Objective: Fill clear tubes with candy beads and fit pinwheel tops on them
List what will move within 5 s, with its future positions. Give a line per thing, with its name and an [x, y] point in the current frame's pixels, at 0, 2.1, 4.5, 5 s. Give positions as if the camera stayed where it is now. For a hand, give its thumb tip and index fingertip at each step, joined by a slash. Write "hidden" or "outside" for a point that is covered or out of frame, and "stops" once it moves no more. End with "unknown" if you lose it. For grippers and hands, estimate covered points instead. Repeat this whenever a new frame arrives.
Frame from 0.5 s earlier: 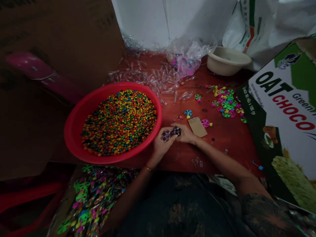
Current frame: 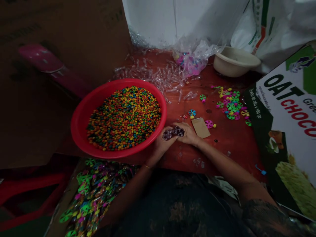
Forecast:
bunch of clear tubes: [174, 133] hidden hidden [150, 110]
left hand: [177, 136]/[172, 130] [151, 123]/[149, 121] unknown
right hand: [175, 137]/[172, 129] [164, 119]/[159, 118] [156, 117]/[152, 116] [157, 114]/[150, 108]

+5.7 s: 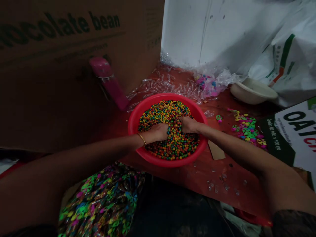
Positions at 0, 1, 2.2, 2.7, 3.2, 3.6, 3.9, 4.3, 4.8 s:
bunch of clear tubes: [174, 127] [172, 117] hidden [174, 116] [174, 118] [174, 120] [174, 122] [168, 125] [166, 121]
left hand: [165, 136]/[166, 133] [173, 126]/[173, 115] [159, 128]/[162, 126] [175, 125]/[175, 114] unknown
right hand: [183, 130]/[178, 126] [175, 127]/[169, 118] [184, 119]/[182, 119] [176, 127]/[171, 117] [176, 127]/[172, 118] [181, 126]/[176, 119] [183, 127]/[178, 120] [184, 120]/[183, 121] [179, 129]/[173, 125]

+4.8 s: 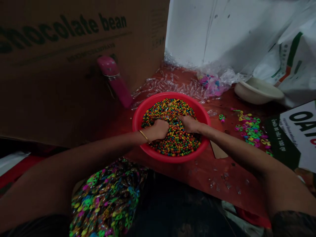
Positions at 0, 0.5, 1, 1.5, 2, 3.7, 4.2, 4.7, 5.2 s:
bunch of clear tubes: [169, 120] [175, 122] [173, 127] [179, 116] [180, 117] hidden [191, 116] stops
right hand: [182, 128]/[176, 124] [184, 121]/[181, 116] [179, 126]/[174, 120] [179, 126]/[175, 119] [184, 124]/[177, 113] unknown

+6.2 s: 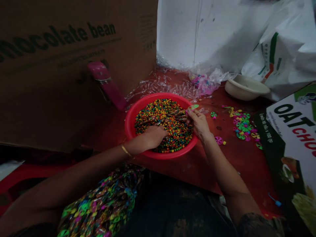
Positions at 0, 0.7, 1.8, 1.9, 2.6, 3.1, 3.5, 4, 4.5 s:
green pinwheel top: [194, 107] [191, 110] [185, 110] [183, 110] [175, 113] hidden hidden hidden hidden
blue pinwheel top: [204, 127] [204, 127] [204, 127] [204, 127] [204, 127] [204, 127] [213, 124] [200, 114] [187, 109]
clear tube of candy beads: hidden [174, 124] [173, 131] [170, 124] [166, 132] hidden hidden hidden hidden
left hand: [162, 136]/[165, 138] [176, 129]/[179, 123] [175, 127]/[179, 131] [174, 127]/[171, 126] [170, 136]/[167, 134] unknown
right hand: [188, 111]/[188, 115] [184, 117]/[182, 118] [178, 117]/[180, 123] [177, 113]/[179, 121] [169, 123]/[166, 133] [201, 129]/[205, 131] [210, 126]/[209, 130] [193, 121]/[190, 120] [180, 117]/[177, 119]

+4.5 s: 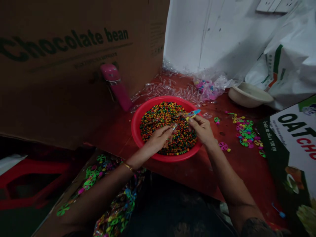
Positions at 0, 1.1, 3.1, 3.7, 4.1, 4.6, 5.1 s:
blue pinwheel top: [195, 113] [179, 123] hidden hidden hidden hidden hidden
pink pinwheel top: [223, 146] [223, 146] [229, 151] [226, 130] [192, 118] [193, 123] [194, 123]
clear tube of candy beads: hidden hidden hidden [169, 121] [172, 134] [168, 132] [173, 132]
right hand: [188, 120]/[184, 122] [174, 129]/[176, 135] [230, 154]/[232, 155] [216, 132]/[214, 129] [186, 120]/[184, 123] [185, 121]/[186, 126] [186, 122]/[187, 126]

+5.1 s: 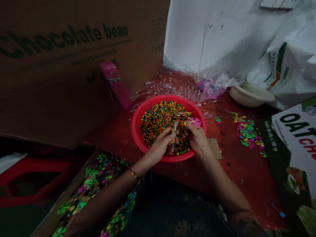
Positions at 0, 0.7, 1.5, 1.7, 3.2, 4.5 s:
green pinwheel top: hidden hidden hidden hidden [245, 137] [226, 132]
clear tube of candy beads: [174, 132] [180, 138] [176, 132] [182, 142] hidden hidden
left hand: [176, 134]/[178, 133] [181, 142]/[183, 142] [180, 134]/[177, 130] [183, 140]/[184, 141] [160, 136]/[159, 133] [172, 125]/[175, 126]
right hand: [187, 122]/[188, 126] [186, 134]/[185, 133] [186, 123]/[183, 129] [190, 127]/[184, 130] [239, 141]/[238, 142] [216, 133]/[214, 132]

